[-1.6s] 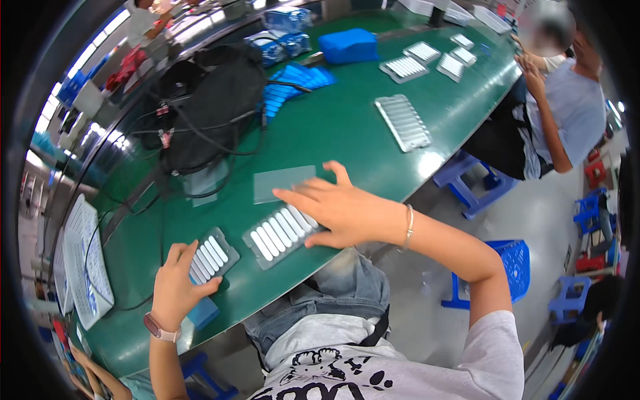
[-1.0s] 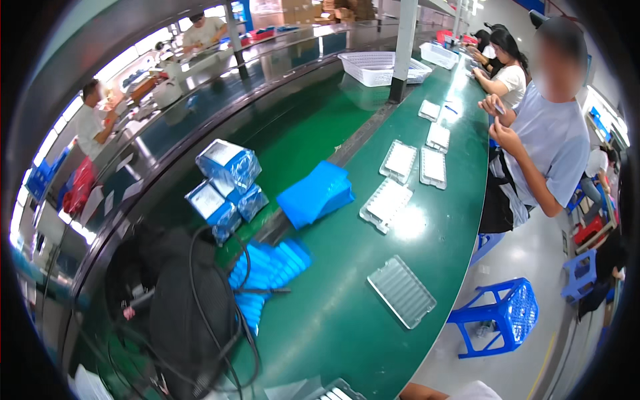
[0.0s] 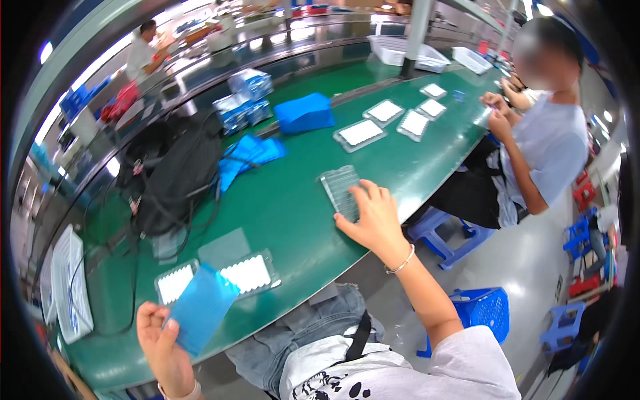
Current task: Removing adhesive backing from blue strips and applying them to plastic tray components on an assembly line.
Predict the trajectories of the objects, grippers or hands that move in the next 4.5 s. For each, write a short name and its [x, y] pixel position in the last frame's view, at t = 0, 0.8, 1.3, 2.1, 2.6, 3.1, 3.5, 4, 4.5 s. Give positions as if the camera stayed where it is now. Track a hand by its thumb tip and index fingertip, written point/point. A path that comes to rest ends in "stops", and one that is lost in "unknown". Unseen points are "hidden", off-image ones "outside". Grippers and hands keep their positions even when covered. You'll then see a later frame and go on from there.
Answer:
clear plastic tray for white strips: [247, 275] [247, 275] [247, 275] [278, 255] [275, 254] [231, 246] stops
blue adhesive film sheet: [202, 308] [236, 265] [302, 215] [331, 198] [336, 192] [290, 242] [267, 301] [264, 271] [277, 280]
empty clear plastic tray: [343, 194] [395, 159] [395, 159] [395, 159] hidden hidden hidden hidden hidden
left hand: [173, 325]/[151, 302] [213, 286]/[208, 271] [220, 315]/[206, 300] [299, 314]/[272, 279] [295, 301]/[260, 272] [262, 287]/[241, 260] [270, 302]/[265, 307] [243, 268]/[246, 257] [270, 283]/[261, 267]
right hand: [343, 214]/[357, 192] [262, 243]/[258, 241] [326, 198]/[318, 193] [358, 198]/[351, 191] [362, 195]/[356, 188] [316, 229]/[316, 221] [277, 262]/[269, 243] [273, 265]/[260, 259] [276, 277]/[262, 266]

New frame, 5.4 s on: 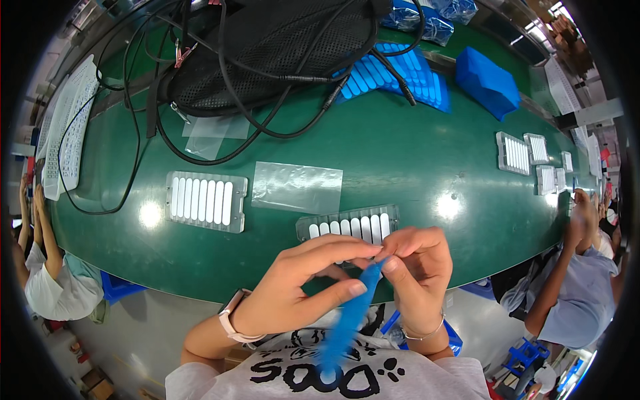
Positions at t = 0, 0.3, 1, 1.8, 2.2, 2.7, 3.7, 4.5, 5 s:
blue adhesive film sheet: [350, 318] [394, 305] [406, 292] [335, 311] [382, 344] [377, 344] [373, 271] [359, 250] [358, 244]
left hand: [357, 285]/[374, 255] [358, 291]/[367, 250] [361, 304]/[365, 270] [348, 289]/[361, 271] [360, 308]/[364, 292] [365, 312]/[368, 298] [195, 253]/[205, 277] [311, 272]/[305, 276] [316, 269]/[307, 278]
right hand: [386, 264]/[395, 241] [369, 278]/[362, 268] [391, 269]/[389, 269] [374, 276]/[378, 268] [368, 299]/[379, 292] [368, 300]/[382, 298] [426, 256]/[438, 234] [409, 244]/[420, 239] [404, 234]/[415, 237]

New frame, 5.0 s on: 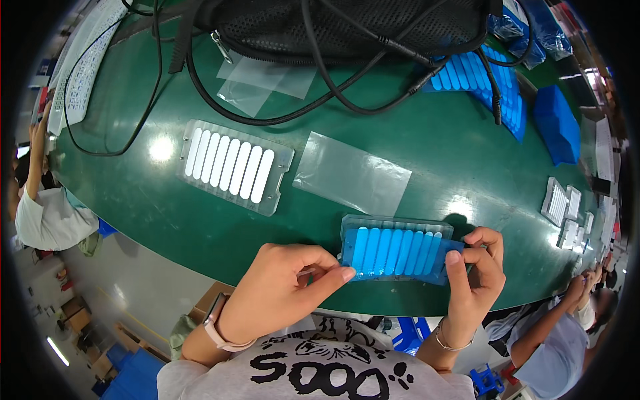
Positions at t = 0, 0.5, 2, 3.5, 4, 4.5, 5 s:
blue adhesive film sheet: [400, 255] [400, 256] [389, 253] stops
left hand: [350, 274]/[336, 279] [349, 272]/[331, 276] [329, 273]/[336, 225] [327, 275]/[346, 220] [327, 273]/[345, 220] [330, 269]/[349, 222] [334, 269]/[351, 221]
right hand: [446, 255]/[455, 261] [450, 253]/[459, 260] [443, 251]/[457, 244] [410, 298]/[413, 259] [416, 267]/[443, 241] [433, 259]/[440, 259] [436, 260]/[446, 260]

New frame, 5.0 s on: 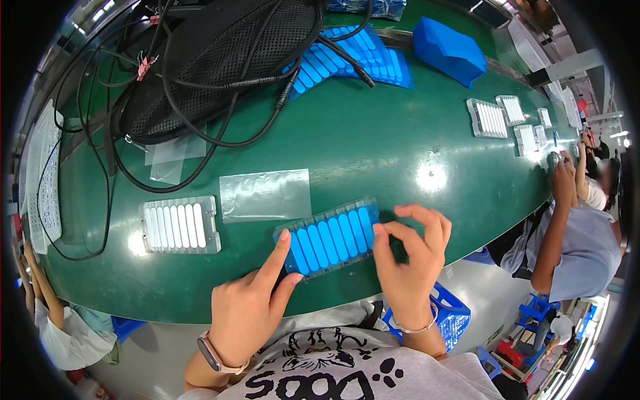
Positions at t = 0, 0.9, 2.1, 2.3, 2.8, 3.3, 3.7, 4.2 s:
blue adhesive film sheet: [329, 241] [331, 248] [329, 242] [332, 240] [335, 238] [321, 238] [327, 237] [329, 213]
left hand: [293, 279]/[283, 233] [307, 292]/[271, 228] [332, 305]/[344, 262] [331, 305]/[327, 252] [327, 299]/[311, 243] [303, 301]/[292, 266] [308, 296]/[298, 253] [256, 298]/[282, 255]
right hand: [381, 232]/[387, 228] [379, 252]/[387, 249] [383, 225]/[388, 223] [384, 224]/[391, 223] [385, 223]/[391, 222] [376, 229]/[380, 227] [380, 239]/[385, 235] [356, 276]/[369, 279]

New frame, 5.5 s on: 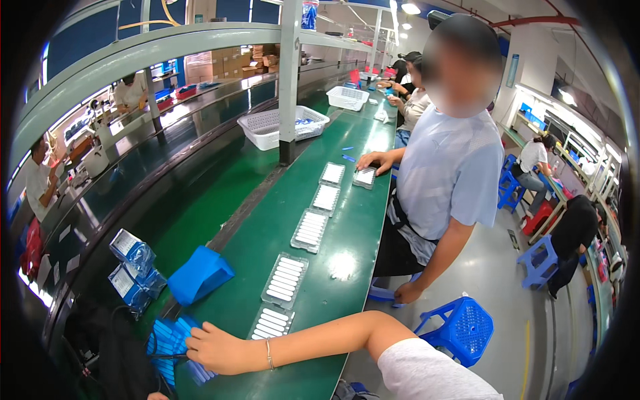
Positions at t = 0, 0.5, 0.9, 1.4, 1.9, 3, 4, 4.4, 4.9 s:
clear plastic tray for white strips: outside outside outside outside outside [317, 298] stops
blue adhesive film sheet: [201, 368] [211, 359] stops
blue adhesive film sheet: hidden hidden hidden hidden [273, 241] [319, 301] [282, 351] [269, 349] [259, 399]
left hand: outside/[170, 396] outside unknown
right hand: [209, 367]/[198, 356] [201, 311]/[191, 293] [219, 260]/[203, 246] [218, 259]/[196, 253] [289, 244]/[268, 229] [322, 299]/[312, 297] [283, 347]/[285, 350] [279, 340]/[281, 350] [273, 397]/[266, 395]

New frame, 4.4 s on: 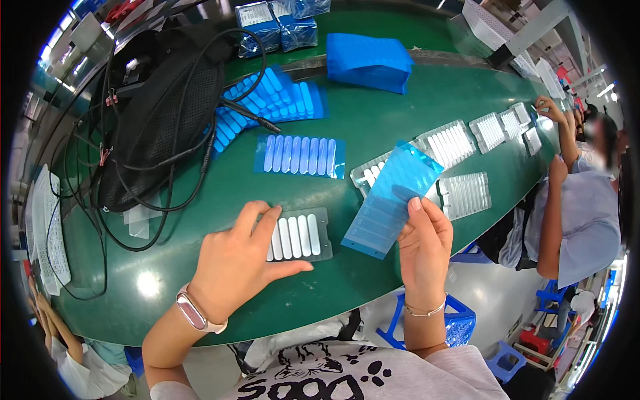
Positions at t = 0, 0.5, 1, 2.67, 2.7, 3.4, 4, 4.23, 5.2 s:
clear plastic tray for white strips: [294, 237] [269, 232] stops
blue adhesive film sheet: [392, 199] [320, 247] [292, 252] [284, 319] [282, 319] [275, 291] [291, 272] [307, 258] [295, 242]
left hand: [298, 265]/[273, 215] [263, 263]/[261, 263] [244, 259]/[241, 254] [283, 301]/[281, 292] [282, 303]/[279, 295] [261, 285]/[263, 250] [220, 284]/[253, 277] [252, 282]/[256, 278] [247, 256]/[224, 245]
right hand: [414, 200]/[403, 213] [341, 257]/[333, 247] [343, 265]/[334, 253] [301, 302]/[286, 302] [301, 304]/[288, 305] [326, 296]/[325, 260] [359, 258]/[360, 258] [369, 248]/[368, 250] [345, 247]/[354, 251]

